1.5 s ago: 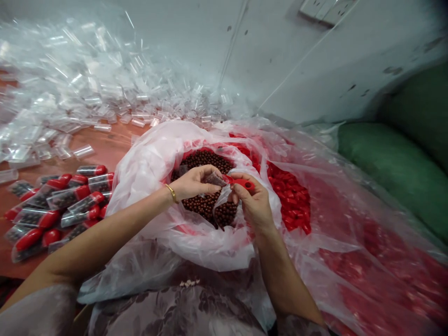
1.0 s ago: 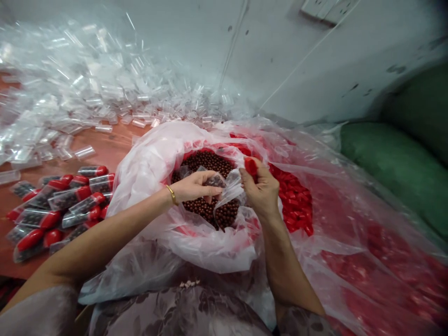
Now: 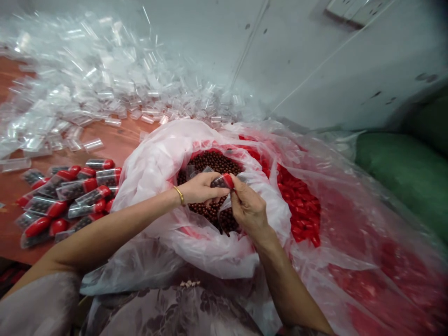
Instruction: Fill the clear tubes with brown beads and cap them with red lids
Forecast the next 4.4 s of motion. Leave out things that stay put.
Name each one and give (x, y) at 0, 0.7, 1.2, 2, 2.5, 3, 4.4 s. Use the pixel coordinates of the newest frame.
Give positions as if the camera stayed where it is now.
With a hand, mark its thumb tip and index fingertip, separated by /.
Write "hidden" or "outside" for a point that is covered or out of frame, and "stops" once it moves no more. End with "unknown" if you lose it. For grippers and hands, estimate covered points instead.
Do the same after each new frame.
clear tube for brown beads: (219, 183) (213, 188) (215, 193) (216, 200) hidden hidden hidden
red lid: (228, 181) (219, 189) (221, 193) (223, 201) hidden hidden hidden
clear tube for brown beads: hidden hidden hidden hidden (184, 169) (189, 172) (200, 178)
left hand: (233, 192)/(224, 189) (218, 202)/(215, 199) (218, 203)/(216, 200) (218, 206)/(216, 198) unknown
right hand: (234, 191)/(229, 173) (225, 201)/(217, 184) (227, 201)/(218, 191) (237, 165)/(216, 158) (299, 206)/(295, 197) unknown

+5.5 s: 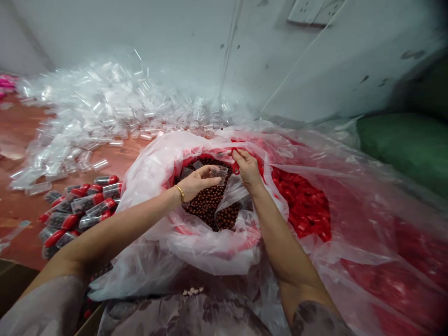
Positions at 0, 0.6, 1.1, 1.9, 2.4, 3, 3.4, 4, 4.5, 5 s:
clear tube for brown beads: (218, 173) (219, 179) (221, 175) (218, 181) (219, 185) (223, 192) (221, 206) hidden hidden hidden
red lid: (236, 154) (225, 172) (234, 169) (222, 176) (218, 181) (224, 190) (224, 201) hidden hidden hidden
left hand: (225, 180)/(221, 172) (224, 186)/(221, 179) (222, 181)/(221, 177) (220, 188)/(216, 184) (216, 193)/(217, 190) (221, 203)/(216, 200) (217, 208)/(216, 202) unknown
right hand: (233, 149)/(229, 154) (229, 177)/(232, 176) (239, 166)/(231, 175) (227, 185)/(218, 170) (223, 190)/(217, 173) (230, 186)/(220, 182) (221, 168)/(208, 162) (298, 177)/(286, 173) (287, 198)/(290, 202) (304, 192)/(302, 195)

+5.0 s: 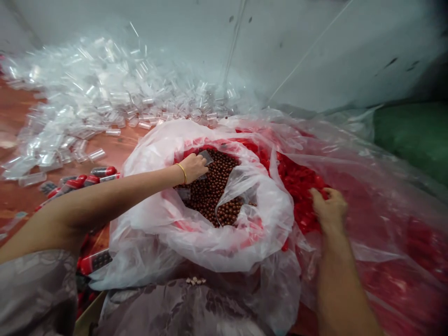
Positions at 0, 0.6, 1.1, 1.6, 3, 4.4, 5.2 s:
clear tube for brown beads: (206, 158) (214, 162) (222, 167) (216, 178) (212, 175) (208, 180) (213, 186)
red lid: hidden (339, 181) (294, 189) (232, 166) (227, 164) (213, 179) (220, 184)
left hand: (200, 174)/(202, 174) (211, 188)/(210, 187) (230, 175)/(224, 165) (223, 179)/(221, 177) (223, 185)/(220, 177) (215, 190)/(210, 187) (219, 192)/(215, 189)
right hand: (311, 187)/(308, 190) (336, 194)/(325, 191) (280, 189)/(284, 189) (235, 171)/(238, 168) (229, 172)/(223, 168) (219, 185)/(210, 179) (245, 151)/(213, 146)

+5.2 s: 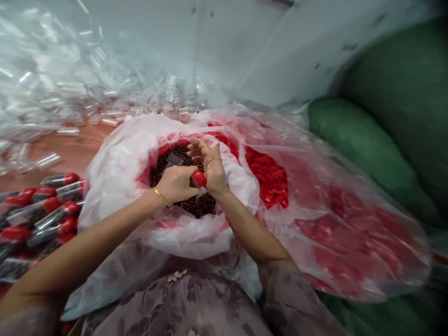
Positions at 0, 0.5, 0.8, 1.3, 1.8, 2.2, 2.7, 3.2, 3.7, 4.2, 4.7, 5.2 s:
clear tube for brown beads: hidden (171, 170) (171, 170) (175, 169) (188, 166) (201, 162) (191, 163) (189, 160) (187, 163) (188, 167) (197, 180) (195, 187)
red lid: hidden hidden hidden (231, 157) (225, 158) (226, 156) (218, 165) (208, 156) (197, 157) (198, 164) (205, 177) (200, 186)
right hand: (219, 144)/(189, 141) (264, 178)/(260, 173) unknown

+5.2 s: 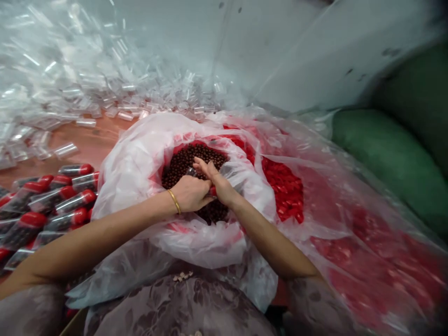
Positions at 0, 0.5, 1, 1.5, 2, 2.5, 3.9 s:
clear tube for brown beads: hidden (190, 175) (190, 175) (194, 178) (207, 164) (208, 167) (206, 174)
red lid: hidden hidden hidden (246, 169) (260, 167) (250, 161) (213, 171)
right hand: (214, 158)/(192, 155) (272, 174)/(273, 168) (282, 172)/(276, 180) (249, 166)/(247, 179) (269, 164)/(254, 176) (247, 168)/(246, 169) (223, 181)/(212, 170)

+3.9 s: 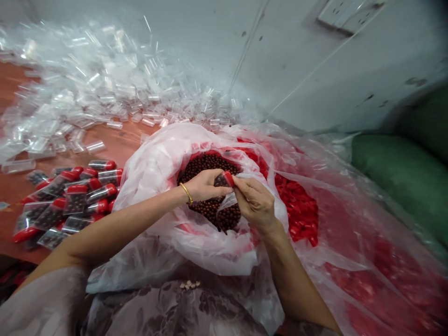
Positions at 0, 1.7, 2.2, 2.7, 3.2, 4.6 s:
clear tube for brown beads: (221, 181) (225, 197) hidden hidden hidden hidden
red lid: (229, 178) (235, 196) hidden hidden hidden hidden
clear tube for brown beads: hidden hidden (207, 196) (210, 195) (199, 188) (224, 178)
red lid: hidden hidden hidden (316, 194) (261, 189) (247, 174)
left hand: (235, 191)/(227, 187) (232, 204)/(223, 200) unknown
right hand: (237, 190)/(228, 178) (275, 169)/(237, 155) (284, 207)/(285, 202) (302, 195)/(300, 197) (264, 181)/(258, 183) (231, 183)/(230, 173)

